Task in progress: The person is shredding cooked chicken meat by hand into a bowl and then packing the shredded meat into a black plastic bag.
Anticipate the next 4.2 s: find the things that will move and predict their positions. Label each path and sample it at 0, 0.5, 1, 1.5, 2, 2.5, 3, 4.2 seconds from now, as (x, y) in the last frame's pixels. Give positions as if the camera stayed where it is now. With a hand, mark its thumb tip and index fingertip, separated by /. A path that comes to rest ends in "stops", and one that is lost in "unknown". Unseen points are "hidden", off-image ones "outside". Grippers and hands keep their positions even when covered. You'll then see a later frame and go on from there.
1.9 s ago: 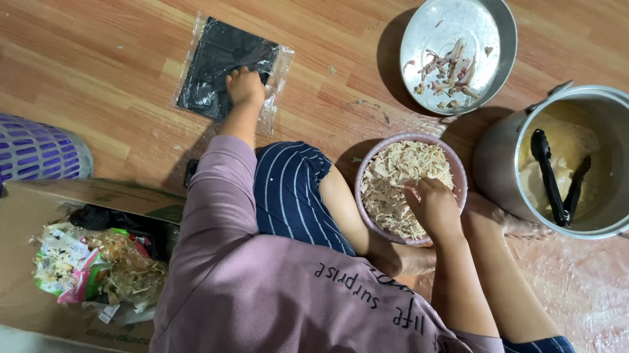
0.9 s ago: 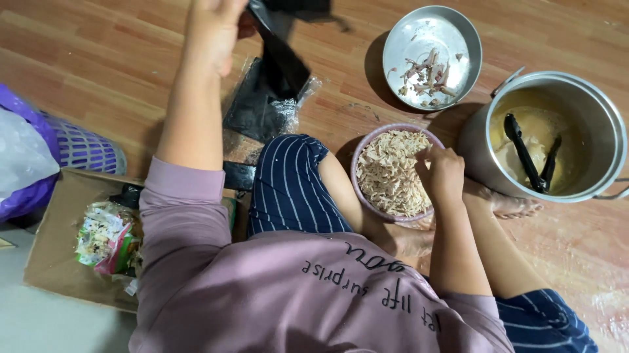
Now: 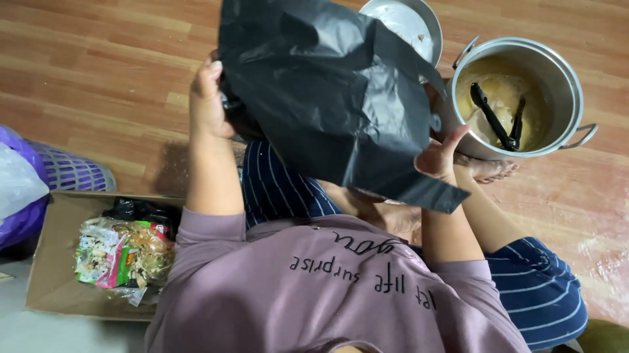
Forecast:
black plastic bag: (329, 98) (287, 136) (293, 138) (295, 149) (310, 173) (319, 122) (345, 113) (359, 96)
left hand: (216, 70)/(231, 49) (189, 90)/(198, 85) (204, 106)/(209, 101) (228, 128)/(220, 124) (341, 160)/(325, 149) (257, 111)/(257, 110) (273, 127)/(285, 129) (294, 116)/(302, 98)
right hand: (470, 130)/(437, 94) (376, 145)/(377, 138) (366, 133)/(368, 127) (357, 129)/(363, 128) (330, 138)/(340, 139) (377, 115)/(390, 114) (404, 78)/(391, 91) (414, 70)/(407, 59)

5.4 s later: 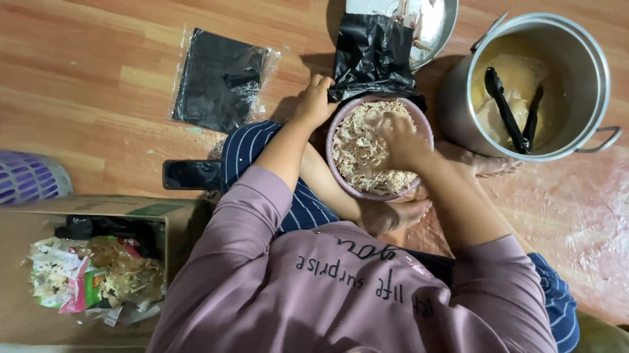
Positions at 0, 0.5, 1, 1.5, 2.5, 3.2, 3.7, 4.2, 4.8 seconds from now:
black plastic bag: (374, 59) (385, 68) (358, 64) (371, 69) (364, 38) (360, 47) stops
handful of shredded chicken: hidden (387, 130) (379, 127) (391, 118) (346, 54) stops
left hand: (336, 104)/(331, 87) (343, 107)/(341, 112) (320, 85)/(325, 68) (328, 83)/(337, 59) (313, 63)/(316, 27) (306, 62)/(301, 61) (325, 104)/(326, 112) (329, 101)/(328, 110) (341, 106)/(339, 99)
right hand: (372, 172)/(378, 128) (380, 181)/(368, 145) (388, 155)/(393, 120) (389, 135)/(386, 109) (345, 46)/(351, 44) (361, 74)/(379, 69) (379, 84)/(381, 82) (353, 126)/(361, 103) (380, 150)/(393, 138)

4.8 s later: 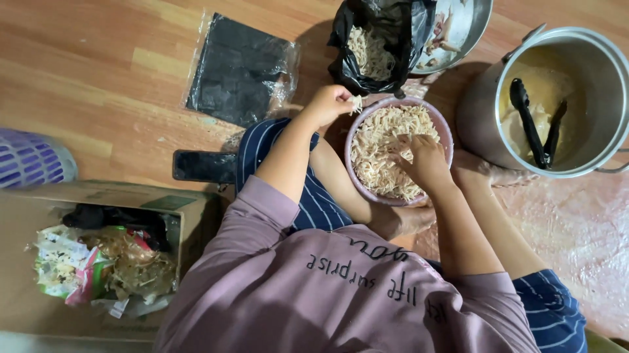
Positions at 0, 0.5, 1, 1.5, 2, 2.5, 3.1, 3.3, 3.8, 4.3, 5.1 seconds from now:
black plastic bag: (379, 44) (379, 44) (379, 44) (379, 44) (369, 51) (370, 51) (372, 50) (376, 49) (377, 49) (364, 52) (377, 55)
handful of shredded chicken: hidden hidden hidden hidden hidden hidden (404, 127) (402, 134) (423, 131) (406, 33) (362, 53)
left hand: (354, 108)/(352, 101) (383, 134)/(388, 116) (367, 65)/(364, 56) (336, 55)/(315, 43) (337, 64)/(319, 45) (332, 69)/(319, 49) (329, 77)/(344, 61) (331, 74)/(343, 55) (332, 78)/(339, 55) (341, 83)/(338, 43) (342, 79)/(339, 32)
right hand: (393, 158)/(407, 146) (412, 138)/(417, 132) (396, 137)/(409, 118) (394, 146)/(391, 132) (369, 159)/(371, 133) (402, 151)/(404, 142) (389, 158)/(390, 124) (396, 155)/(407, 123) (438, 137)/(430, 124) (423, 18)/(411, 36) (392, 52)/(396, 27)

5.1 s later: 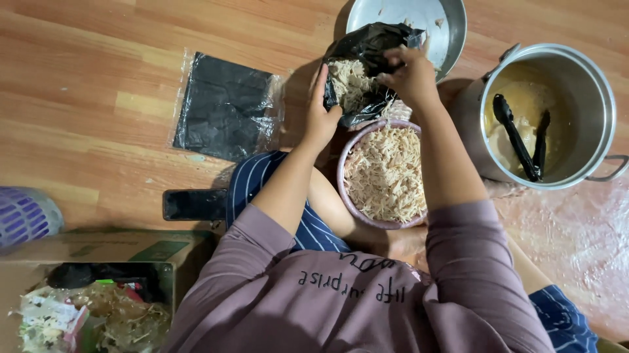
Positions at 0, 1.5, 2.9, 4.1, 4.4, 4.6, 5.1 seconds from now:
black plastic bag: (369, 74) (370, 72) (363, 87) (372, 80) stops
left hand: (333, 110)/(326, 66) (335, 108)/(322, 67) (335, 105)/(323, 65) (409, 171)/(410, 160) (414, 176)/(412, 159) (413, 167)/(411, 157) (406, 163)/(410, 155)
right hand: (382, 81)/(386, 56) (406, 107)/(406, 109) (381, 197)/(377, 166) (418, 181)/(422, 168) (424, 176)/(446, 152) (430, 172)/(443, 153) (427, 174)/(422, 166)

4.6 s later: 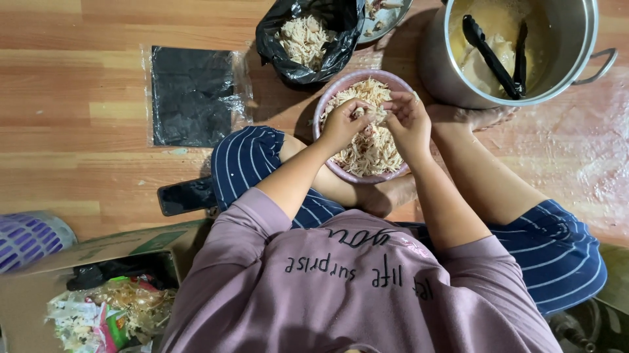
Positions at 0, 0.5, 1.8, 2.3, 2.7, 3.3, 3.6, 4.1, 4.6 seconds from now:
left hand: (372, 117)/(369, 107) (366, 114)/(369, 106) (367, 113)/(368, 109) (368, 115)/(363, 106) (364, 118)/(363, 107) (367, 116)/(360, 105) (362, 116)/(355, 100) (367, 116)/(358, 99) (356, 113)/(361, 101)
right hand: (387, 117)/(393, 94) (387, 121)/(380, 114) (391, 119)/(383, 114) (378, 126)/(377, 120) (376, 129)/(378, 117) (389, 124)/(385, 117) (390, 120)/(384, 111) (376, 126)/(376, 118) (385, 169)/(391, 131)

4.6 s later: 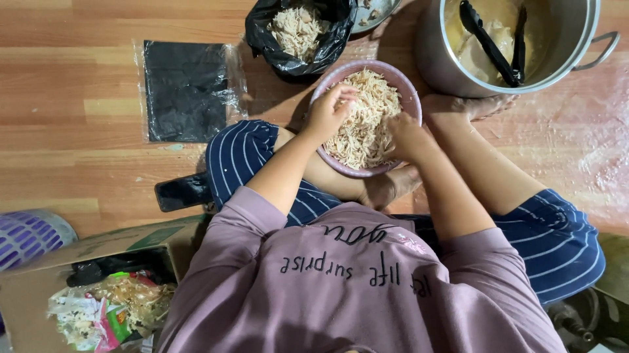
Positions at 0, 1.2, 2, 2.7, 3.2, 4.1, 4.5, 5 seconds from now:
left hand: (352, 102)/(357, 90) (351, 119)/(348, 110) (356, 115)/(354, 106) (356, 116)/(354, 112) (351, 101)/(356, 95) (356, 112)/(355, 102) (349, 112)/(355, 103) (354, 116)/(348, 113)
right hand: (383, 159)/(389, 120) (398, 110)/(395, 105) (371, 104)/(375, 103) (366, 117)/(368, 109) (373, 107)/(374, 90) (366, 117)/(368, 113) (362, 118)/(367, 112) (384, 104)/(380, 99)

